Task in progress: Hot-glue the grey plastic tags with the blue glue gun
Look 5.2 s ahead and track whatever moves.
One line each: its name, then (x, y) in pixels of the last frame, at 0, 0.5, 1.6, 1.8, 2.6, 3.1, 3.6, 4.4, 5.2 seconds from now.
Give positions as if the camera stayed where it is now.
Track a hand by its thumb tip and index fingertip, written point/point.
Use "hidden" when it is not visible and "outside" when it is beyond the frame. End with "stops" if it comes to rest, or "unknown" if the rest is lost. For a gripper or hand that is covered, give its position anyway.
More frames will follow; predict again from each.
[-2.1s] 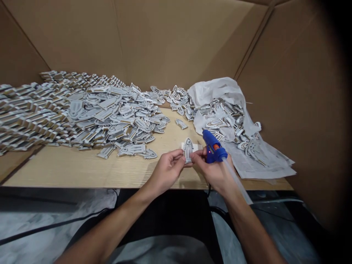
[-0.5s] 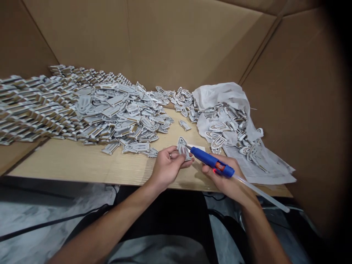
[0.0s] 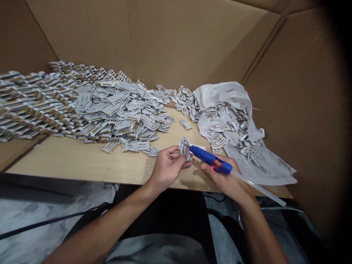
blue hot glue gun: (211, 159) (209, 160) (193, 168) (221, 166) (222, 162) (211, 165) (210, 165) (208, 165) (196, 172)
grey arched plastic tag: (185, 149) (184, 149) (181, 147) (179, 146) (180, 162) (180, 163) (180, 163) (179, 163) (178, 161)
left hand: (196, 154)/(191, 153) (194, 154)/(190, 153) (191, 154)/(185, 154) (186, 151)/(176, 149) (186, 153)/(186, 149) (184, 156)/(187, 149) stops
right hand: (199, 165)/(201, 166) (197, 166)/(198, 163) (197, 171)/(197, 174) (204, 164)/(208, 163) (208, 167)/(216, 173) (200, 172)/(210, 175) unknown

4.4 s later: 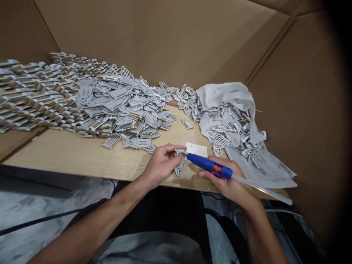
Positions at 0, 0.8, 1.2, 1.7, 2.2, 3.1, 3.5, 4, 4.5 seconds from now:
blue hot glue gun: (209, 165) (198, 171) (192, 173) (272, 156) (261, 148) (228, 152) (235, 149) (223, 149) (223, 149)
grey arched plastic tag: (187, 123) (187, 123) (187, 123) (187, 123) (187, 123) (194, 144) (195, 156) (191, 154) (190, 153)
left hand: (185, 158)/(188, 149) (184, 157)/(187, 147) (185, 154)/(186, 146) (169, 122)/(162, 116) unknown
right hand: (196, 172)/(206, 174) (193, 176)/(202, 181) (200, 177)/(196, 178) (244, 152)/(247, 162) (242, 147)/(243, 156) (221, 160)/(221, 158) (222, 148)/(225, 157) (213, 151)/(212, 147) (212, 151)/(213, 150)

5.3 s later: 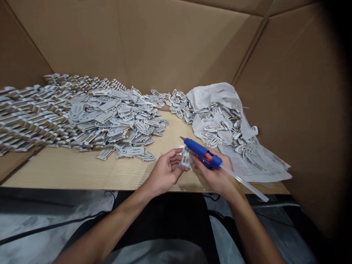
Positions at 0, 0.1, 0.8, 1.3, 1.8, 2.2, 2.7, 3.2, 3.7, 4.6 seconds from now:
blue hot glue gun: (202, 153) (200, 153) (196, 153) (205, 151) (204, 158) (202, 160) (201, 162) (194, 167) (215, 159) (208, 161)
grey arched plastic tag: (186, 158) (186, 158) (184, 159) (180, 153) (178, 152) (178, 153) (177, 153) (175, 152) (176, 151) (177, 161)
left hand: (192, 169)/(188, 152) (192, 169)/(188, 152) (192, 161)/(183, 155) (189, 156)/(178, 152) (188, 154)/(176, 152) (187, 155)/(174, 153) (187, 156)/(174, 153) (186, 158)/(175, 156) (183, 155)/(171, 154) (181, 154)/(178, 158)
right hand: (194, 157)/(194, 154) (193, 159)/(193, 159) (188, 158)/(191, 154) (193, 154)/(196, 155) (194, 164)/(195, 162) (191, 166)/(199, 168) (191, 167)/(203, 170) (189, 173)/(194, 172) (202, 158)/(208, 163) (197, 168)/(203, 170)

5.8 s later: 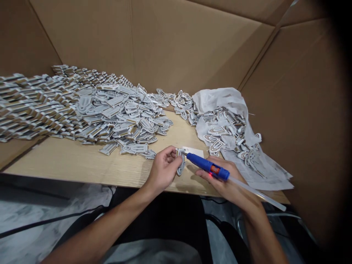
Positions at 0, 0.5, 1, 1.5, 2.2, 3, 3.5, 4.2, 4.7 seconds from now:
blue hot glue gun: (207, 166) (199, 172) (235, 163) (284, 153) (220, 152) (250, 147) (228, 154) (212, 158) (205, 158)
grey arched plastic tag: (214, 151) (214, 151) (214, 151) (214, 151) (217, 151) (222, 152) (193, 148) (188, 157) (188, 161)
left hand: (184, 156)/(179, 160) (184, 157)/(179, 162) (181, 154)/(176, 159) (148, 108)/(150, 106) (182, 153)/(179, 152) (194, 147)/(190, 150) (195, 158)/(194, 161) (193, 160)/(185, 151) (189, 171)/(192, 154)
right hand: (195, 170)/(203, 176) (192, 177)/(196, 177) (214, 163)/(220, 167) (258, 148)/(251, 166) (216, 156)/(219, 156) (232, 146)/(235, 154) (204, 153)/(208, 147) (197, 158)/(199, 158) (196, 159)/(204, 165)

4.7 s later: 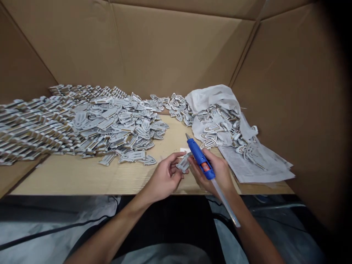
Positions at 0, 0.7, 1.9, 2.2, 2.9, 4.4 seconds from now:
blue hot glue gun: (200, 158) (201, 163) (198, 164) (197, 165) (218, 160) (200, 165)
grey arched plastic tag: (184, 163) (178, 158) (176, 156) (176, 156) (173, 154) (174, 161)
left hand: (186, 172)/(188, 155) (185, 158)/(173, 156) (184, 158)/(170, 156) (182, 159)/(170, 156) (179, 156)/(170, 153) (177, 157)/(173, 164)
right hand: (192, 160)/(200, 166) (189, 169)/(192, 169) (188, 173)/(199, 175) (187, 173)/(199, 176) (202, 158)/(207, 159) (188, 174)/(202, 175)

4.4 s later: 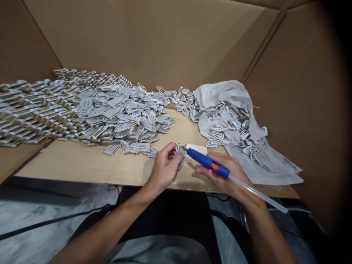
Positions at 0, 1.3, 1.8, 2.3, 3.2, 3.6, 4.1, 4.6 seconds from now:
blue hot glue gun: (207, 162) (192, 167) (232, 156) (287, 142) (221, 150) (247, 146) (237, 147) (221, 153)
grey arched plastic tag: (180, 155) (178, 150) (177, 152) (151, 113) hidden hidden hidden hidden
grey arched plastic tag: (213, 143) (213, 143) (213, 143) (213, 143) (213, 143) (207, 145) (198, 147) (189, 157)
left hand: (183, 152)/(179, 158) (181, 150)/(176, 157) (179, 149)/(174, 156) (154, 117)/(153, 112) (203, 144)/(198, 141) (212, 143)/(207, 141) (196, 150)/(194, 154) (194, 148)/(188, 150)
right hand: (195, 169)/(207, 172) (190, 173)/(194, 174) unknown

